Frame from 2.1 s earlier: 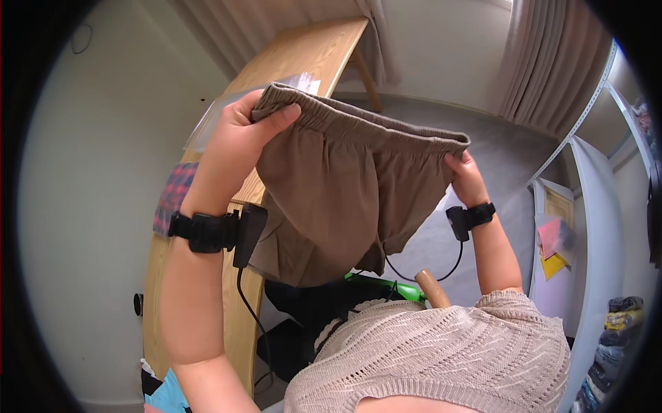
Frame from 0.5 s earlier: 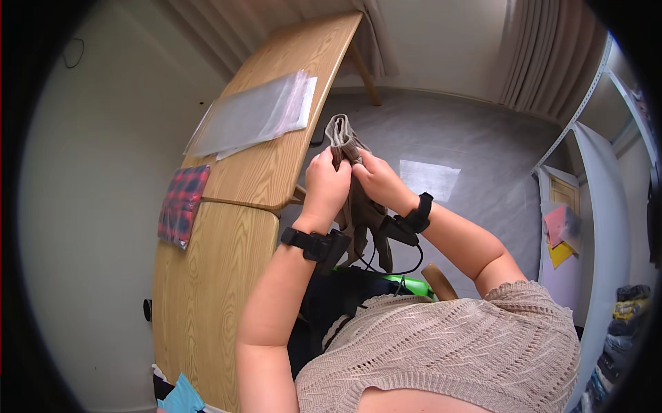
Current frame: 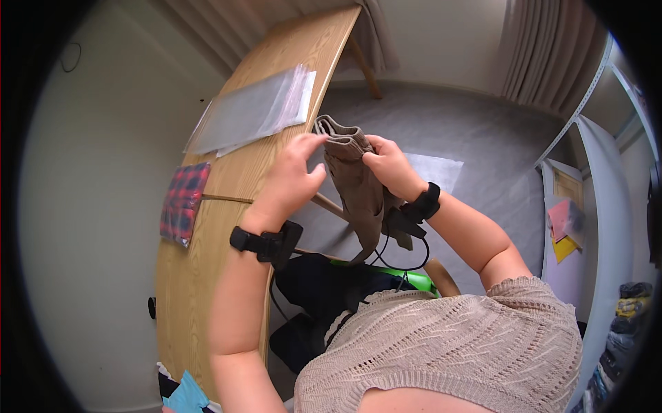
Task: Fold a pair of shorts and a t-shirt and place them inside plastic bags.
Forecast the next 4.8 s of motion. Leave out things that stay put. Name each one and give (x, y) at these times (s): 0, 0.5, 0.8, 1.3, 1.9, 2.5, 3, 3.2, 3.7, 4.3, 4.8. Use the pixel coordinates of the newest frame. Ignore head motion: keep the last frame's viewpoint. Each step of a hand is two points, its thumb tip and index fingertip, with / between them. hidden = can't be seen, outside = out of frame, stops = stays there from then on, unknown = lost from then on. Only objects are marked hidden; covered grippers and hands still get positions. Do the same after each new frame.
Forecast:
khaki shorts: (357, 186) (329, 175) (281, 128) (237, 99) (199, 170) (206, 277) (225, 281) (225, 281) (229, 271) (232, 276) (237, 266)
left hand: (321, 170)/(329, 136) (293, 134)/(282, 107) (200, 73)/(190, 59) (93, 57)/(91, 42) (53, 195)/(47, 181) (165, 364)/(170, 357) (194, 369)/(181, 361) (250, 350)/(226, 329) (265, 337)/(249, 303) (242, 374)/(230, 347) (295, 331)/(275, 289)
right hand: (361, 159)/(347, 145) (392, 137)/(383, 113) (440, 141)/(434, 124) (385, 185)/(381, 170) (386, 149)/(393, 143) (233, 97)/(227, 86) (261, 177)/(241, 174) (337, 195)/(296, 213) (328, 217)/(291, 228) (327, 250)/(298, 265) (350, 205)/(312, 207)

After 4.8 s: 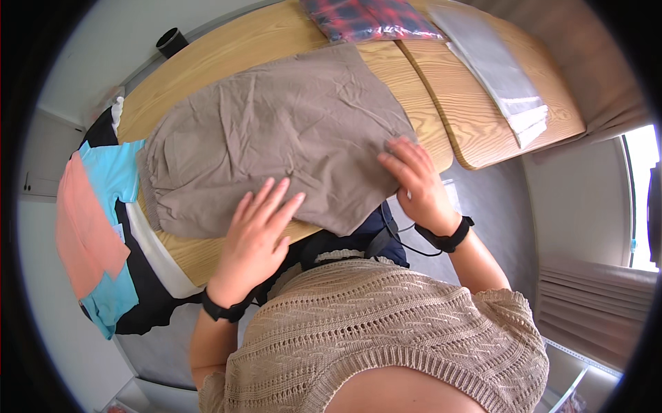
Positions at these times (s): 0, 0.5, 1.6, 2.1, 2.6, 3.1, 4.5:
khaki shorts: (279, 145) (295, 137) (281, 149) (269, 160) (262, 152) (272, 147) (305, 135)
left hand: (277, 235)/(294, 192) (296, 219)/(319, 188) (306, 236)/(323, 206) (193, 248)/(200, 213) (180, 218)/(172, 227) (177, 209)/(170, 223) (293, 145)/(301, 103)
right hand: (406, 184)/(384, 159) (429, 147)/(429, 137) (404, 201)/(390, 171) (413, 186)/(400, 163) (402, 139)/(400, 139) (404, 155)/(409, 133) (409, 134)/(413, 138)

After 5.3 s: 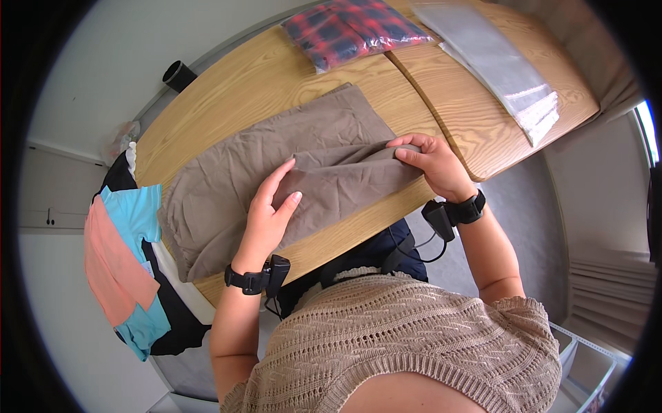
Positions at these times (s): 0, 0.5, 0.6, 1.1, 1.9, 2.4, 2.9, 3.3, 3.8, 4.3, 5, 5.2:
khaki shorts: (290, 176) (293, 175) (296, 173) (280, 188) (276, 195) (280, 191) (264, 200) (260, 210) (271, 188) (344, 148) (350, 155) (341, 151)
left hand: (299, 196)/(289, 159) (291, 163)/(290, 167) (292, 162)/(291, 168) (273, 186)/(266, 170) (209, 256)/(205, 262) (179, 253)/(185, 250) (188, 254)/(195, 257) (175, 266)/(181, 249) (184, 227)/(185, 179) (351, 108)/(342, 93) (345, 254)/(352, 205) (347, 253)/(357, 206)
right hand: (397, 153)/(389, 147) (397, 142)/(388, 141) (396, 144)/(391, 141) (378, 158)/(382, 150) (334, 198)/(315, 170) unknown

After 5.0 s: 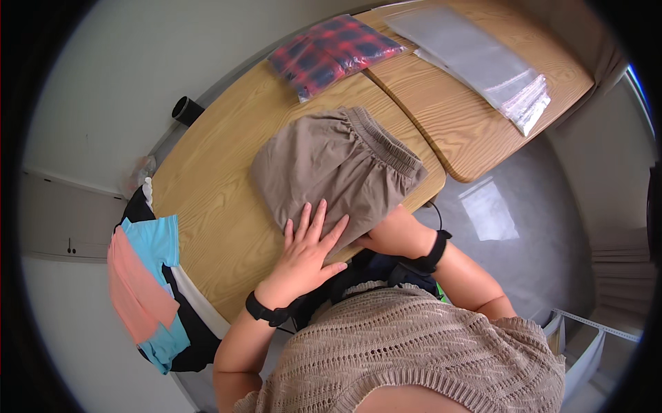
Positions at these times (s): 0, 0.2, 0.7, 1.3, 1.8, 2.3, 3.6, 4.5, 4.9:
khaki shorts: (336, 173) (328, 171) (328, 182) (328, 182) (328, 182) (328, 182) (365, 180) (383, 186) (325, 230)
clear plastic bag: (471, 62) (471, 62) (471, 62) (471, 62) (465, 46) (376, 66) (227, 231) (215, 205) (201, 198)
left hand: (341, 266)/(342, 220) (344, 265)/(348, 220) (328, 189)/(334, 150) (325, 273)/(323, 219) (308, 232)/(312, 193) (289, 203)/(288, 164) (207, 279)/(199, 261) (267, 269)/(254, 244) (236, 261)/(221, 234)
right hand: (360, 239)/(351, 215) (385, 219)/(374, 193) (389, 202)/(375, 176) (452, 109)/(450, 89) (469, 73)/(475, 73) (351, 132)/(352, 138) (392, 160)/(397, 149) (438, 200)/(421, 177) (370, 216)/(354, 211)

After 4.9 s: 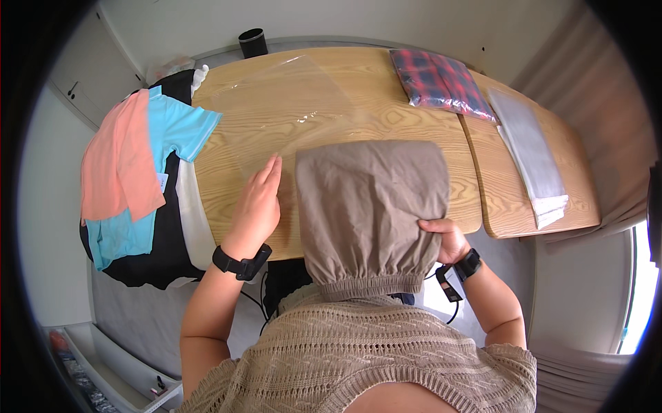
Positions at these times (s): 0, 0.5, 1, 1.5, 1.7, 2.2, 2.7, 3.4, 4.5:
khaki shorts: (370, 215) (367, 177) (356, 160) (347, 162) (351, 165) (350, 165) (347, 157) (339, 159) (352, 138)
clear plastic bag: (281, 114) (280, 112) (279, 112) (274, 114) (278, 109) (273, 103) (266, 102) (269, 102) (264, 94)
left hand: (269, 194)/(277, 159) (265, 201)/(282, 163) (290, 218)/(282, 197) (291, 220)/(282, 197) (291, 220)/(281, 199) (285, 190)/(268, 184) (288, 200)/(269, 172) (288, 201)/(267, 178) (269, 151)/(265, 148)
right hand: (422, 223)/(406, 213) (411, 191)/(391, 185) (405, 170)/(383, 163) (388, 176)/(370, 171) (397, 189)/(385, 180) (393, 193)/(382, 188) (390, 178)/(375, 173) (371, 244)/(364, 211) (311, 193)/(291, 151)

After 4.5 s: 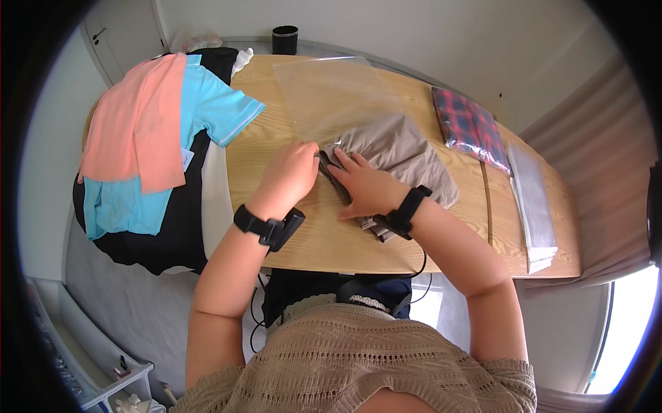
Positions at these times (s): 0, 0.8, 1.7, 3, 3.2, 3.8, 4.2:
khaki shorts: (395, 165) (396, 165) (389, 169) (360, 164) (362, 158) (340, 148) (344, 151)
clear plastic bag: (333, 101) (342, 95) (354, 94) (319, 101) (315, 100) (303, 93) (302, 97)
left hand: (317, 158)/(313, 154) (325, 142)/(322, 141) (309, 161)/(302, 157) (331, 235)/(318, 241) (365, 236)/(364, 210) (365, 208)/(361, 199) (365, 210)/(359, 196)
right hand: (345, 208)/(334, 163) (347, 208)/(332, 166) (447, 208)/(448, 200) (385, 179)/(365, 174) (382, 167)/(358, 165) (358, 177)/(338, 179) (365, 183)/(346, 184)

